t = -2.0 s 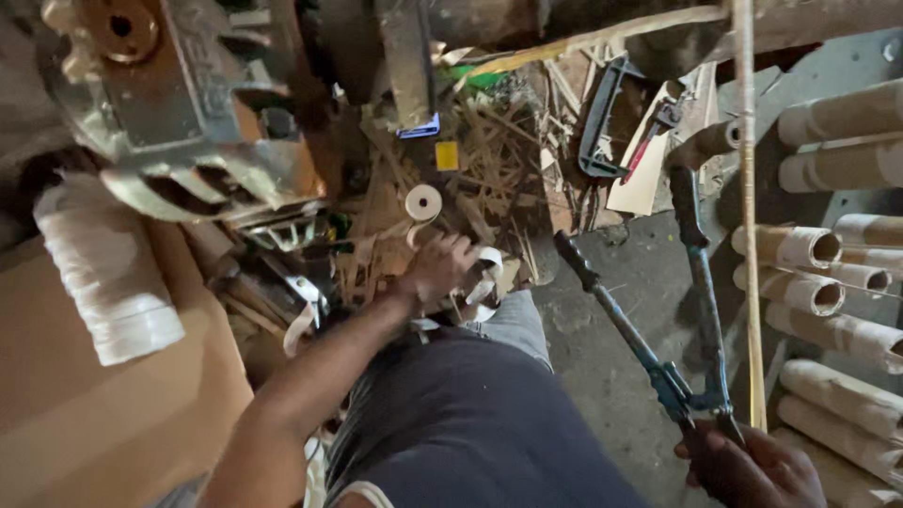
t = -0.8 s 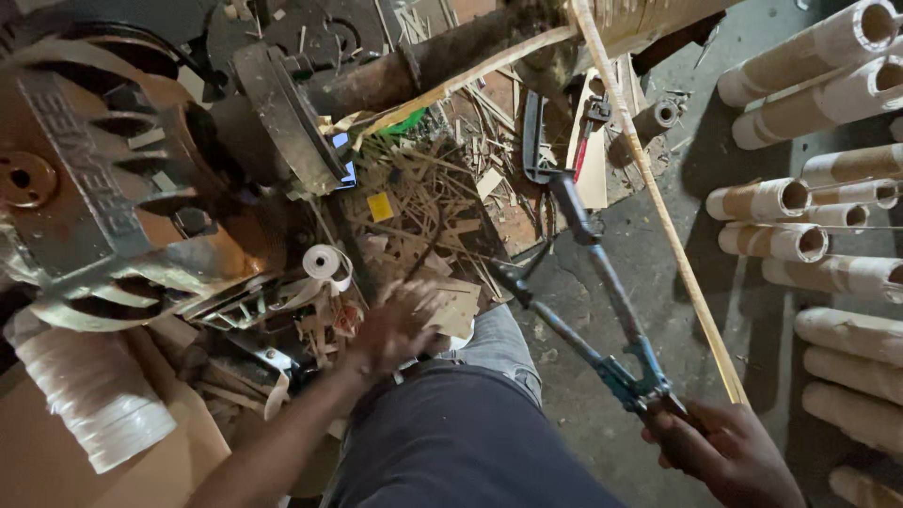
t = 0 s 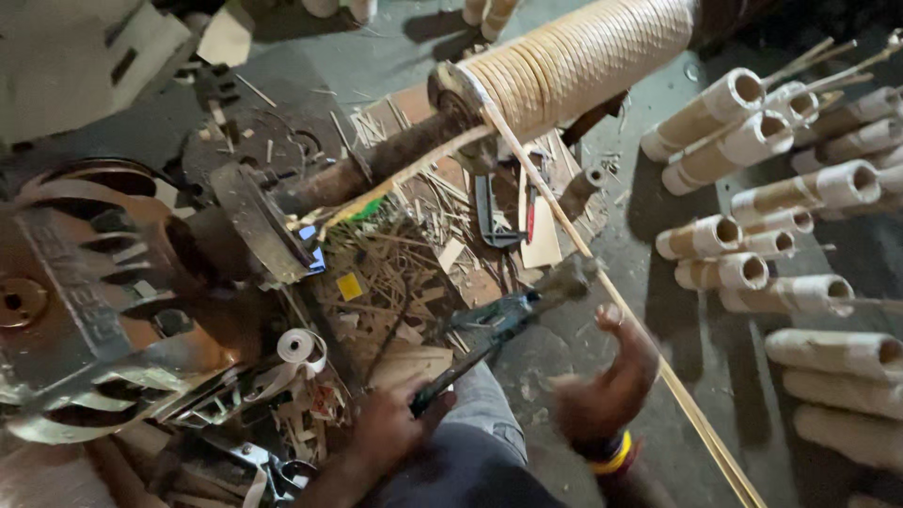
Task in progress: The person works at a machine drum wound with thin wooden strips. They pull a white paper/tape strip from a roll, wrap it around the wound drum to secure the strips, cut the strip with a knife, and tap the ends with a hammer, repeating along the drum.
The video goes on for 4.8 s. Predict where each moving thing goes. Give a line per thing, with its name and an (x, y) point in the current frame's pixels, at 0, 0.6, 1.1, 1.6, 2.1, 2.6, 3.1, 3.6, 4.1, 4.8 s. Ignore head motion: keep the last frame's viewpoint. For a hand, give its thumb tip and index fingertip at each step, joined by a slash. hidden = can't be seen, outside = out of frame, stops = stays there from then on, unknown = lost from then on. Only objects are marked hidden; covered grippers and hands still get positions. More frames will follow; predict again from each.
blue bolt cutters: (497, 322) (472, 344) (523, 306) (543, 276) (529, 273) (549, 280) (535, 285) (551, 306) (560, 309) (547, 295)
left hand: (449, 400)/(435, 390) (430, 442)/(418, 417) (432, 381)/(409, 356) (456, 321)/(438, 314) (456, 308)/(443, 311) (469, 311)/(462, 306) (472, 303)/(464, 305) (480, 313)/(474, 310) (490, 316)/(480, 312) (487, 306)/(482, 297)
right hand: (544, 353)/(582, 325) (479, 316)/(490, 323) (603, 345)/(575, 358) (588, 339)/(574, 337) (499, 398)/(543, 365) (725, 350)/(694, 377) (542, 385)/(548, 383) (593, 425)/(588, 416) (592, 435)/(594, 428) (530, 430)/(536, 416)

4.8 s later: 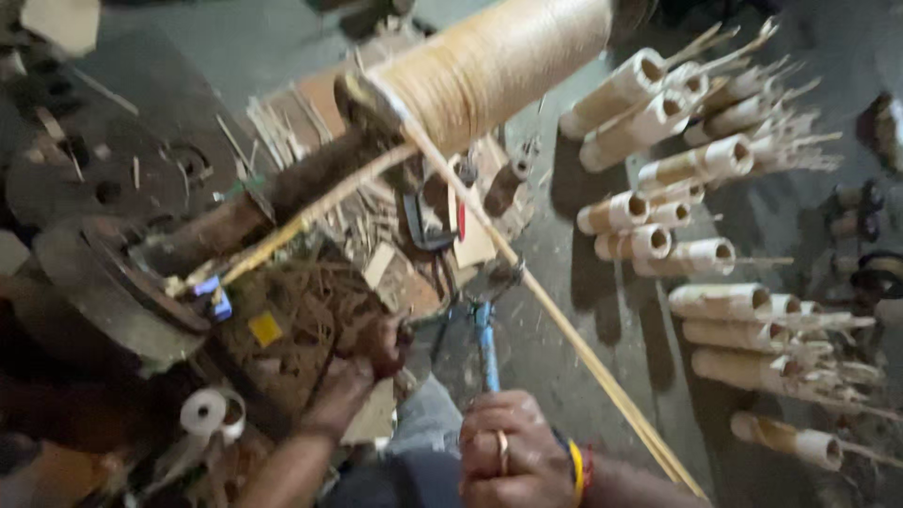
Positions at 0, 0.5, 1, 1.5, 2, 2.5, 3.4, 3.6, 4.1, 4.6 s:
blue bolt cutters: (480, 322) (479, 340) (459, 330) (445, 341) (442, 334) (465, 325) (476, 320) (443, 344) (521, 445) (541, 324)
long thin tan strip: (519, 268) (519, 268) (500, 214) (527, 205) (522, 199) (509, 187) (481, 172) (471, 167) (463, 168) (454, 168)
left hand: (418, 327)/(413, 315) (462, 286)/(474, 248) (528, 256)/(518, 248) (561, 259)/(550, 253) (561, 269)/(554, 261) (549, 266)/(545, 257) (541, 250)/(529, 246) (541, 243)/(526, 244) (521, 235)/(520, 234) (494, 233)/(499, 239)
right hand: (472, 502)/(478, 489) outside outside/(455, 497) outside/(366, 497) (314, 469)/(312, 443) (324, 441)/(328, 422) (345, 437)/(356, 428) (359, 478)/(375, 468) (577, 429)/(578, 440) (572, 278)/(565, 301)

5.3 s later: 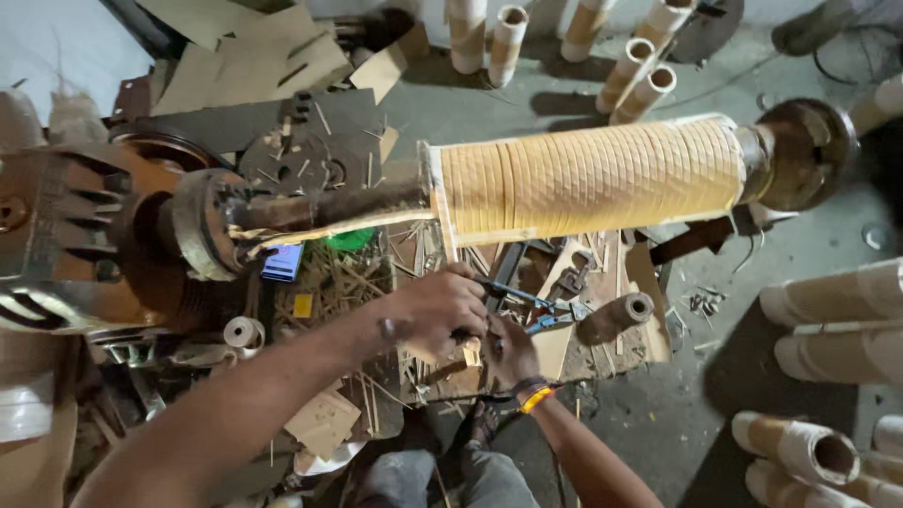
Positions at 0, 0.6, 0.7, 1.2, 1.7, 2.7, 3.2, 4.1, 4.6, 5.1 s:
long thin tan strip: (451, 257) (474, 257) (470, 245) (475, 255) (448, 250) (422, 265) (436, 262) stops
left hand: (450, 336)/(473, 338) (471, 336)/(475, 328) (475, 339)/(488, 315) (474, 267)/(485, 286) (456, 272)/(478, 286) (427, 307)/(429, 302) (428, 311)/(430, 314) (426, 301)/(428, 319) (428, 294)/(430, 315) (427, 302)/(433, 318)
right hand: (482, 326)/(488, 312) (473, 224)/(483, 236) (480, 224)/(489, 231) (470, 224)/(481, 234) (451, 240)/(423, 234) (425, 253)/(414, 246) (483, 288)/(484, 254) (472, 354)/(490, 353) (484, 368)/(492, 371) (487, 361)/(495, 349)

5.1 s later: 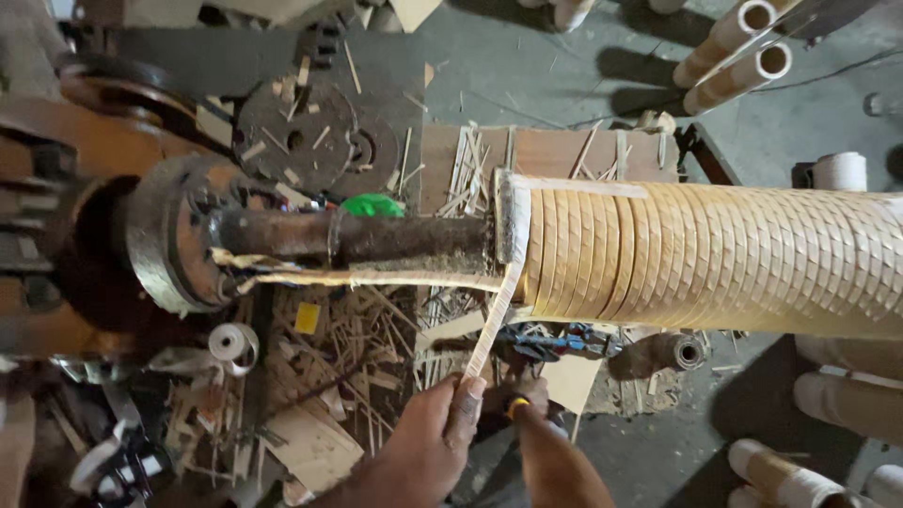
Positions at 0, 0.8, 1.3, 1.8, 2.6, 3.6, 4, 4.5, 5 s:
metal pliers: hidden (559, 390) (564, 355) (564, 358) (544, 429) (482, 360) (473, 382) (443, 340) (445, 310)
long thin tan strip: (491, 327) (500, 328) (501, 344) (510, 341) (469, 358) (435, 309) (424, 309) (422, 272) (417, 259)
left hand: (476, 387)/(478, 399) (488, 383)/(486, 397) (493, 383)/(494, 399) (498, 392)/(496, 412) (429, 397)/(433, 394) (406, 333)/(372, 300) (396, 328)/(371, 284) (386, 276)/(382, 241) (378, 265)/(383, 245)
right hand: (509, 391)/(519, 375) (601, 480)/(558, 392) (599, 410)/(574, 363) (595, 400)/(580, 364) (556, 435)/(541, 452) (468, 417)/(472, 417) (450, 436)/(452, 423) (410, 392)/(413, 379) (424, 357)/(431, 334)

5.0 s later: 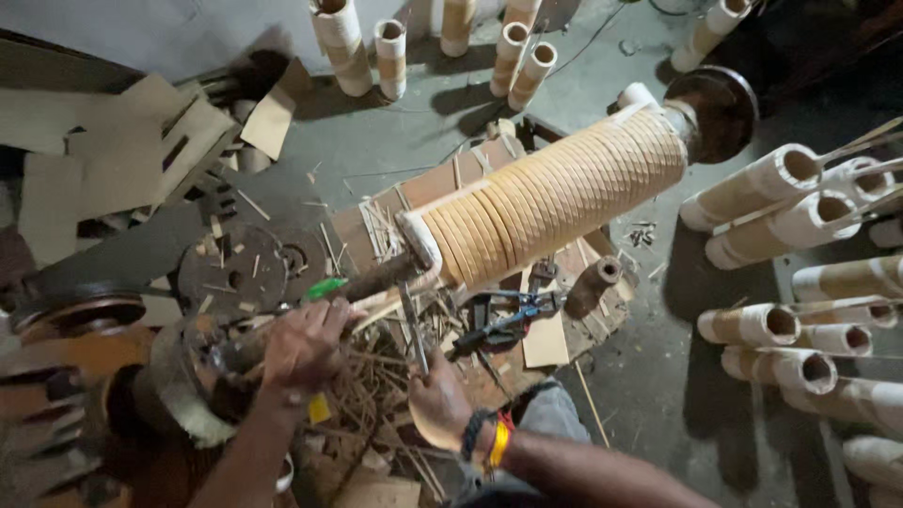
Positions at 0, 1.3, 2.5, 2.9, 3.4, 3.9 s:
metal pliers: (415, 332) (471, 327) (545, 353) (544, 357) (559, 357) (578, 326)
long thin tan strip: (374, 301) (380, 301) (355, 305) (362, 298) (363, 295) (345, 310)
left hand: (349, 322)/(345, 307) (347, 322)/(343, 304) (353, 336)/(298, 285) (352, 328)/(330, 295) (324, 319)/(326, 304) (307, 439)/(276, 446)
right hand: (419, 373)/(415, 355) (453, 348)/(449, 350) (544, 389)/(547, 398) (546, 387)/(552, 398) (563, 387)/(574, 407) (579, 344)/(585, 326)

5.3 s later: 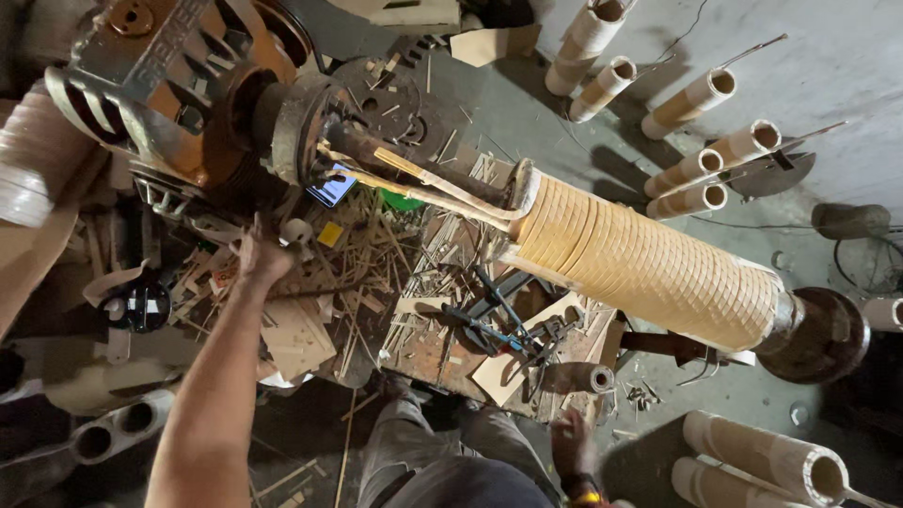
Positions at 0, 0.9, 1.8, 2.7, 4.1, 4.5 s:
white tape roll: (295, 233) (547, 350) (421, 188) (458, 243) (504, 289) (521, 298)
left hand: (302, 243)/(277, 214) (561, 386)/(557, 335) (449, 225)/(424, 188) (473, 242)/(447, 244) (526, 286)/(508, 284) (541, 292)/(522, 290)
right hand: (553, 414)/(567, 396) (578, 335)/(543, 349) (620, 198)/(617, 195) (549, 161)/(556, 152) (591, 319)/(590, 323) (582, 307)/(585, 309)

